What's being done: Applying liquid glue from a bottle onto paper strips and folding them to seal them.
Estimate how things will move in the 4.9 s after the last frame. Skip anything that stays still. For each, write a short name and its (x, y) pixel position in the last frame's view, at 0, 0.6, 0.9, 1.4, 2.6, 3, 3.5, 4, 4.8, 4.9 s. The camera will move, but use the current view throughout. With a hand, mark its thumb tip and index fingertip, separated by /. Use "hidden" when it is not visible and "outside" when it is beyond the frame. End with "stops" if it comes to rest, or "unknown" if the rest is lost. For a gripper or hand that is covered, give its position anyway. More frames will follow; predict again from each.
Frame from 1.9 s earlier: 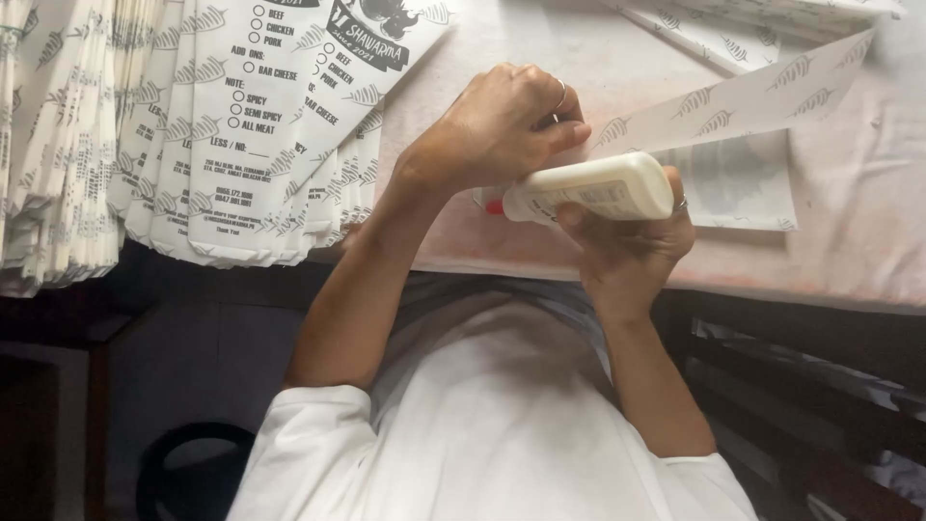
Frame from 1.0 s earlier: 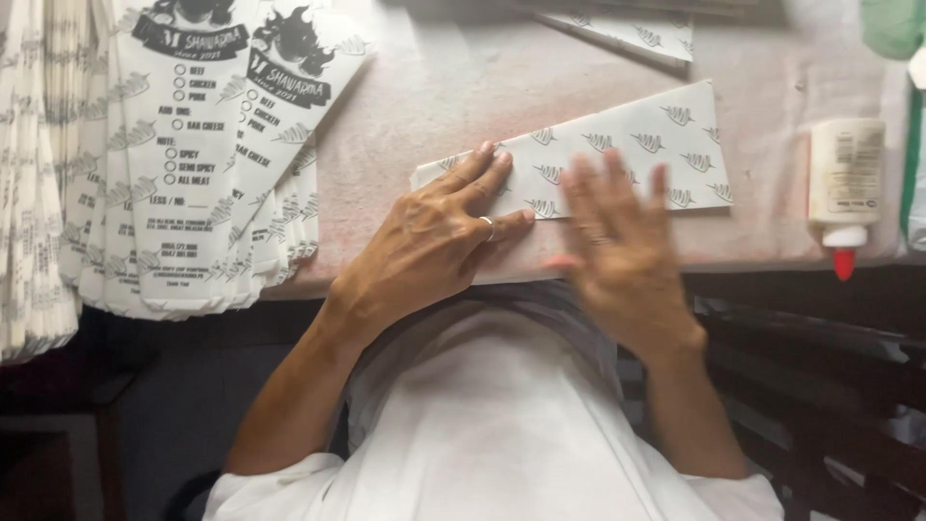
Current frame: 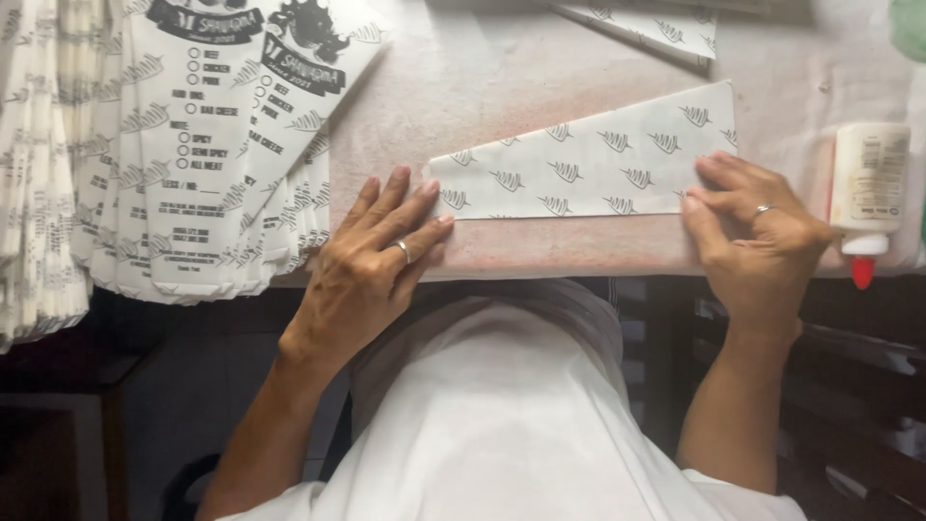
white glue bottle with red tip: (870, 191) (870, 191) (870, 191) (870, 191) (754, 219) (775, 211) (867, 222) (736, 209) (778, 178) (839, 194)
tapered printed paper wrapper: (596, 162) (592, 167) (605, 175) (621, 11) hidden hidden hidden hidden hidden hidden
tapered printed paper wrapper: (195, 133) (195, 133) (195, 133) (278, 137) (599, 170) (604, 168) (604, 170) (608, 170) (586, 169) (594, 169)
left hand: (443, 248)/(451, 216) (600, 280)/(558, 136) (580, 286)/(586, 188) (206, 91)/(150, 78) (515, 178)/(483, 199) (510, 169)/(489, 181) (513, 166)/(490, 178) (512, 157)/(494, 166) (504, 195)/(496, 177) (497, 220)/(497, 196)
right hand: (694, 193)/(696, 184) (647, 179)/(684, 85) (726, 58)/(778, 47) (666, 16)/(640, 17) (736, 231)/(848, 239) (755, 218)/(868, 228) (872, 218)/outside (723, 216)/(806, 210) (787, 192)/(854, 180) (877, 192)/(916, 176)

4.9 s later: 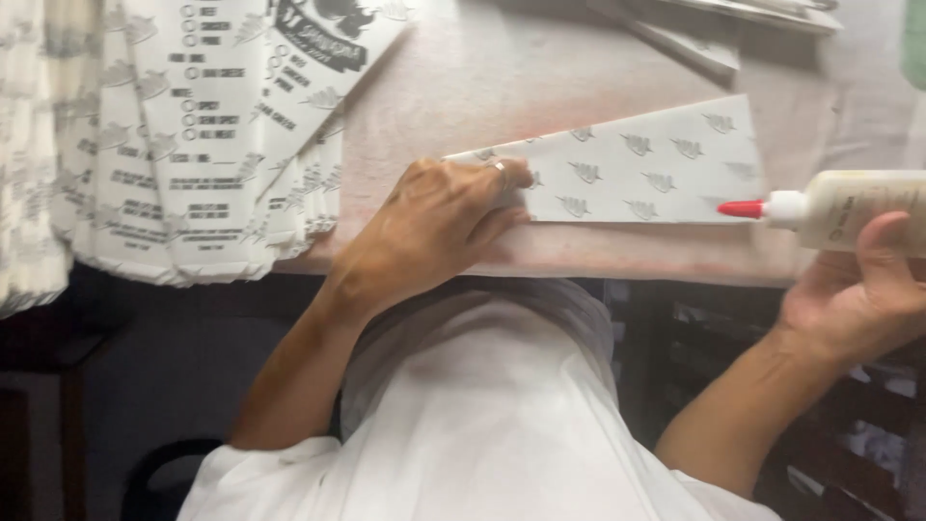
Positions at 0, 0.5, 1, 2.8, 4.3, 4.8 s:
white glue bottle with red tip: (854, 210) (908, 206) (892, 203) (892, 203) (858, 201) (808, 212)
tapered printed paper wrapper: (195, 109) (195, 109) (195, 109) (195, 109) (600, 158) (616, 158)
left hand: (522, 212)/(522, 188) (527, 228)/(546, 217) (527, 231)/(557, 215) (580, 289)/(482, 134) (519, 189)/(523, 176) (532, 148)/(510, 158)
right hand: (888, 210)/(924, 197) outside/(923, 179) (525, 310)/(549, 198) (687, 139)/(758, 68) (857, 212)/(881, 227) (786, 219)/(897, 219)

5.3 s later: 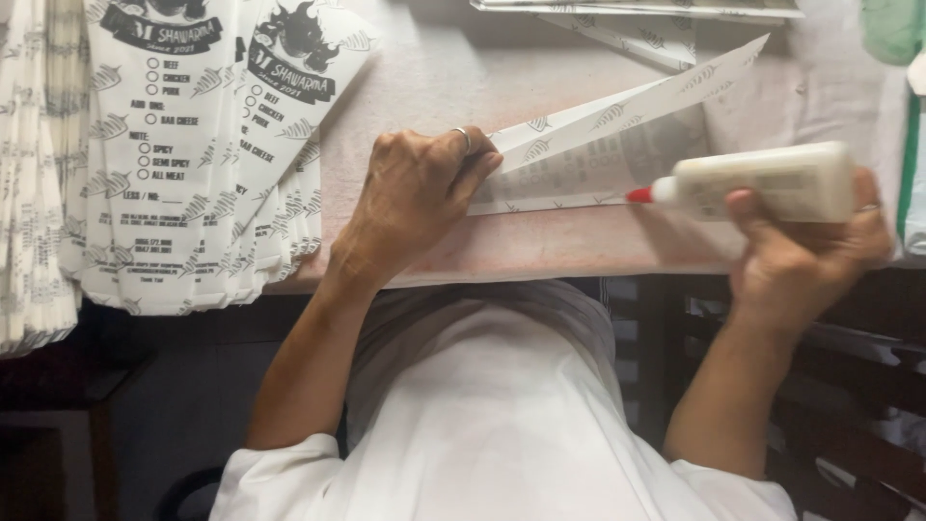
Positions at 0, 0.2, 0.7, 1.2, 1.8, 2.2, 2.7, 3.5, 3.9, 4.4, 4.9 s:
white glue bottle with red tip: (755, 185) (856, 196) (783, 192) (584, 187) (673, 190) (520, 194) (833, 182) (815, 187) stops
tapered printed paper wrapper: (582, 159) (590, 157) (586, 158) (566, 143) (574, 146) (574, 136) (565, 161) (567, 158) (561, 156) (556, 160) (565, 158)
left hand: (499, 158)/(483, 165) (499, 157)/(484, 165) (496, 150)/(484, 157) (488, 139)/(478, 146) (487, 135)/(478, 148) (485, 134)/(474, 149) (494, 204)/(503, 199) (505, 207)/(500, 213) (504, 220)/(514, 208) (454, 237)/(423, 234) (591, 251)/(518, 126)
right hand: (739, 194)/(855, 176) (857, 192)/outside (778, 197)/(874, 187) (577, 195)/(625, 185) (663, 196)/(718, 177) (517, 200)/(565, 187) (859, 153)/(837, 158) (622, 202)/(628, 197) (583, 186)/(578, 162) (611, 193)/(650, 87) (606, 194)/(657, 86)

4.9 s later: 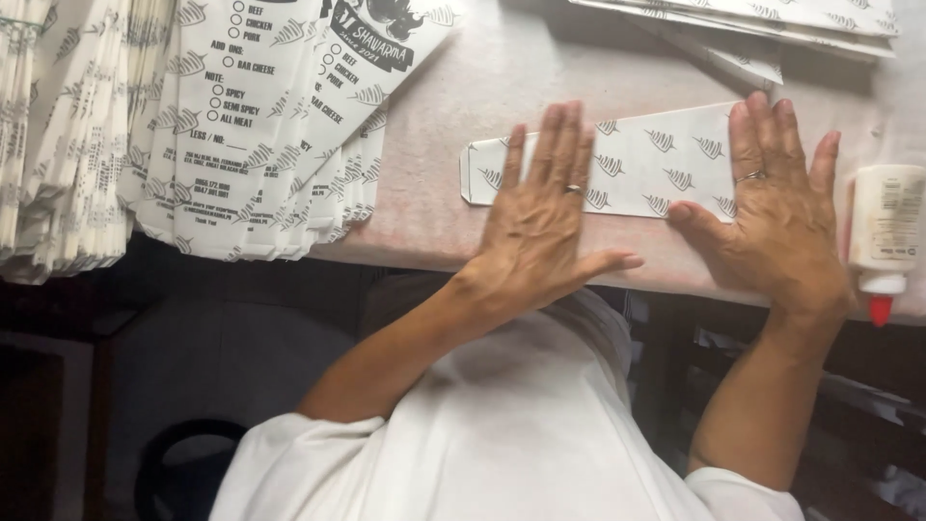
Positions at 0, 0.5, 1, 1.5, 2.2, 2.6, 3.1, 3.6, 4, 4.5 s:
white glue bottle with red tip: (887, 232) (887, 232) (887, 232) (875, 220) (802, 258) (832, 246) (924, 265) (776, 225) (635, 192) (874, 220)
tapered printed paper wrapper: (629, 165) (641, 164) (719, 67) hidden hidden hidden hidden hidden hidden hidden
tapered printed paper wrapper: (231, 94) (231, 94) (568, 173) (642, 170) (649, 167) (657, 172) (657, 175) (663, 167) (678, 146) (663, 173)
tapered printed paper wrapper: hidden hidden hidden (249, 43) (237, 100) stops
left hand: (642, 261)/(590, 126) (639, 317)/(629, 158) (473, 185)/(466, 137) (310, 92)/(305, 76) (580, 165)/(550, 189) (583, 144)/(564, 150) (580, 138)/(561, 144) (571, 130)/(551, 142) (570, 118)/(547, 135) (590, 163)/(554, 180)
right hand: (670, 206)/(737, 105) (755, 34)/outside (749, 91)/(730, 76) (870, 219)/(923, 206) (817, 282)/(871, 279) (812, 248)/outside outside (767, 231)/(838, 232) (623, 202)/(671, 188) (924, 228)/outside

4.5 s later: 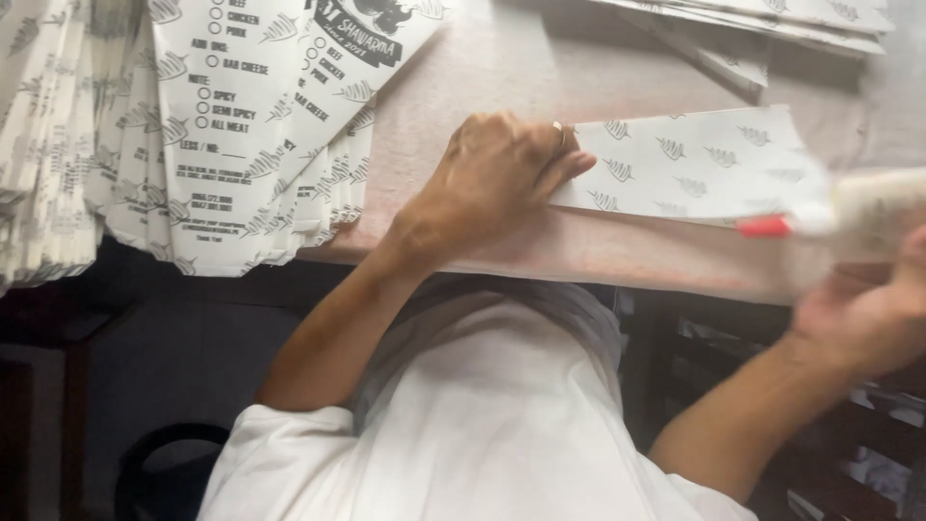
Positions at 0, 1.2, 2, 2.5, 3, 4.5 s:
white glue bottle with red tip: (868, 211) (906, 255) stops
tapered printed paper wrapper: (658, 165) (635, 159) (628, 163) (624, 163) (624, 162) (601, 220)
left hand: (590, 155)/(553, 172) (587, 191)/(574, 150) (582, 186)/(616, 123) (510, 191)/(510, 124) (510, 195)/(518, 184) (568, 249)/(564, 267)
right hand: (915, 219)/(925, 215) (668, 226)/(668, 196) (665, 196)/(703, 105) (660, 211)/(712, 102) (663, 213)/(712, 105) (784, 125)/(832, 72)

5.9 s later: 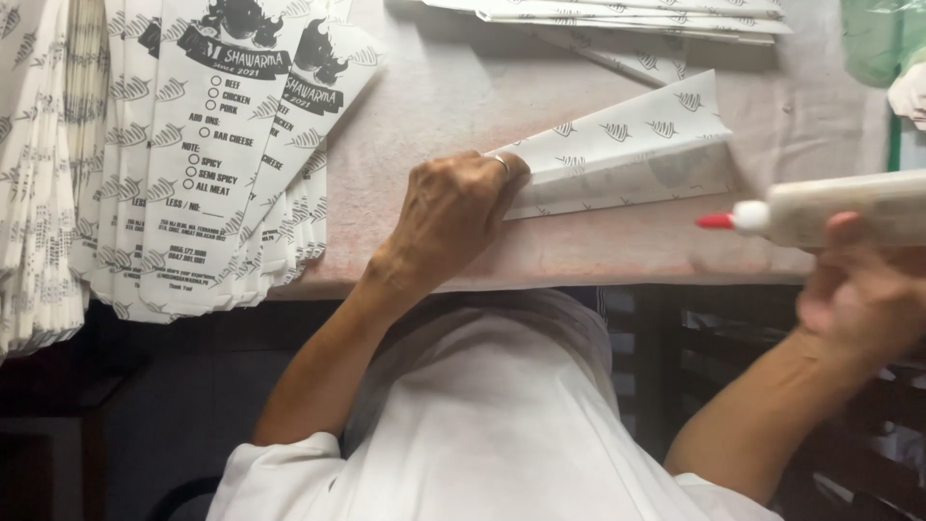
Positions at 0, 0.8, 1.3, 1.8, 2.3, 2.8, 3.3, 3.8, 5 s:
white glue bottle with red tip: (839, 213) (877, 197) (777, 188) (554, 191) (842, 197) (826, 209) stops
tapered printed paper wrapper: (608, 156) (621, 157) (611, 161) (609, 141) (577, 168) (567, 171) stops
left hand: (522, 171)/(504, 196) (525, 163)/(515, 173) (520, 151)/(516, 159) (506, 147)/(509, 151) (485, 201)/(497, 191) (465, 209)/(461, 208) (461, 203)/(456, 211) (496, 231)/(492, 218) (474, 221)/(497, 165)
right hand: (846, 212)/(911, 191) (888, 190)/outside (767, 190)/(856, 170) (544, 200)/(603, 194) (863, 175)/(860, 177) (652, 224)/(647, 217) (643, 219)/(643, 217) (590, 210)/(616, 215) (511, 299)/(554, 172)

